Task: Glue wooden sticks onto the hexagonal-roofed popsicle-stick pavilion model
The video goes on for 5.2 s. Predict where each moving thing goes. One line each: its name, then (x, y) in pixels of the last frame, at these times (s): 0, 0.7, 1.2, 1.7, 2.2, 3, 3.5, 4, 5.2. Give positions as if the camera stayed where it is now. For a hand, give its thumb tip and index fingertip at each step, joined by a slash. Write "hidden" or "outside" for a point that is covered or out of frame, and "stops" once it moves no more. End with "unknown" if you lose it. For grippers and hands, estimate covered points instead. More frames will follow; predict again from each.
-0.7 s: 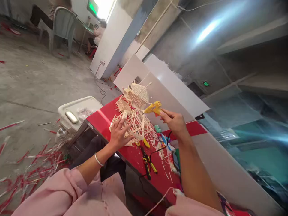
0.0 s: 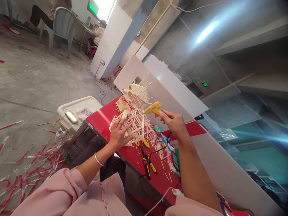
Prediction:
yellow hot glue gun: (154, 109) (154, 109) (154, 108) (155, 103) (151, 102) (153, 103) (153, 103) (154, 104) (154, 107)
right hand: (160, 112)/(158, 110) (161, 113)/(159, 111) (158, 112)/(158, 109) (156, 107)/(159, 107) (152, 105)/(155, 106) (153, 105)/(157, 108) (154, 106)/(157, 109) (154, 106)/(157, 109) (155, 109)/(158, 114)

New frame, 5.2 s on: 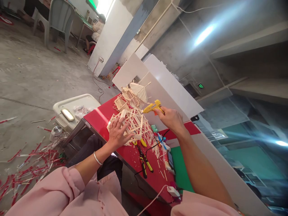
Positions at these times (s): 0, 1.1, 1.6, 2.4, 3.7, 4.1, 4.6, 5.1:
yellow hot glue gun: (154, 107) (148, 103) (147, 103) (149, 107) (134, 110) (135, 109) (152, 116) (144, 142)
left hand: (132, 134)/(129, 125) (133, 134)/(128, 125) (133, 134)/(129, 125) (132, 134)/(128, 125) (128, 136)/(128, 129) (125, 134)/(125, 128) (122, 130)/(121, 133) (124, 129)/(124, 130)
right hand: (155, 109)/(157, 114) (149, 106)/(150, 106) (148, 107)/(149, 105) (150, 111)/(151, 109) (136, 114)/(136, 109) (139, 113)/(139, 108) (153, 120)/(154, 114) (147, 148)/(148, 139)

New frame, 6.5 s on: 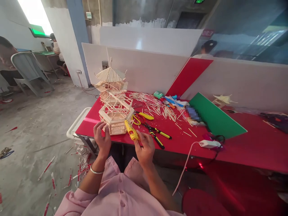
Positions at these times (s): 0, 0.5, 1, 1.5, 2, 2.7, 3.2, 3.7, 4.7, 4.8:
yellow hot glue gun: (131, 131) (145, 127) (140, 106) (145, 104) (147, 95) (175, 129) stops
left hand: (107, 127)/(107, 124) (112, 122)/(111, 117) (110, 122)/(110, 117) (105, 118)/(106, 114) (104, 115)/(102, 109) (112, 125)/(110, 120) (105, 129)/(100, 125) (99, 129)/(95, 124) (99, 129)/(95, 125) (97, 128)/(93, 124)
right hand: (136, 139)/(136, 130) (146, 133)/(146, 131) (142, 106)/(142, 111) (147, 105)/(145, 110) (150, 100)/(151, 97) (176, 128)/(176, 131) (134, 131)/(133, 123) (129, 135)/(126, 128) (131, 134)/(127, 131) (132, 134)/(127, 131)

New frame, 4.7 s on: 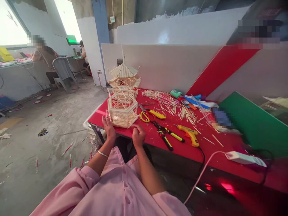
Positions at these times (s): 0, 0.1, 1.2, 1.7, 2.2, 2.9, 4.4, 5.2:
hexagonal wooden stick pavilion model: (122, 109) (123, 109) (123, 111) (123, 112) (124, 112) (122, 113) (115, 99) (123, 96)
left hand: (106, 119)/(104, 115) (104, 118)/(103, 115) (111, 117)/(109, 115) (112, 118)/(110, 116) unknown
right hand: (137, 129)/(133, 126) (137, 129)/(133, 126) (133, 118)/(136, 115) (136, 119)/(136, 115) (134, 117)/(137, 114) (134, 117)/(137, 115) (144, 83)/(141, 93) (135, 88)/(138, 90)

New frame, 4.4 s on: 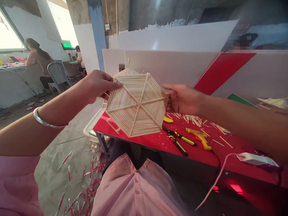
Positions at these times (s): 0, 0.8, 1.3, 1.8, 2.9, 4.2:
hexagonal wooden stick pavilion model: (136, 106) (134, 99) stops
red and clear plastic stick wrapper: hidden hidden hidden hidden (161, 66) (160, 75)
left hand: (122, 86)/(118, 89) (122, 92)/(120, 94) (123, 89)/(118, 95) (117, 82)/(116, 85) (156, 64)/(151, 72) (159, 75)/(154, 79)
right hand: (160, 88)/(158, 99) (143, 93)/(146, 95) (149, 89)/(150, 95) (168, 102)/(170, 102) (164, 65)/(161, 71) (205, 82)/(203, 88)

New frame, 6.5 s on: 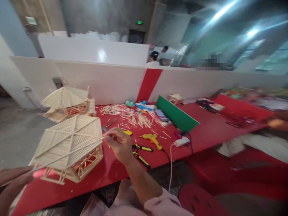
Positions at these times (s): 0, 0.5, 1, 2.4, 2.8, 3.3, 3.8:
long wooden stick: (70, 154) (71, 151) (76, 155) (85, 167) (33, 172) (79, 161) (87, 156)
long wooden stick: hidden hidden hidden (65, 198) outside (43, 204) (60, 186)
right hand: (107, 136)/(106, 139) (109, 136)/(107, 135) (111, 144)/(110, 141) (99, 155)/(98, 152) (86, 171)/(82, 164) (99, 148)/(96, 150) (102, 147)/(102, 138)

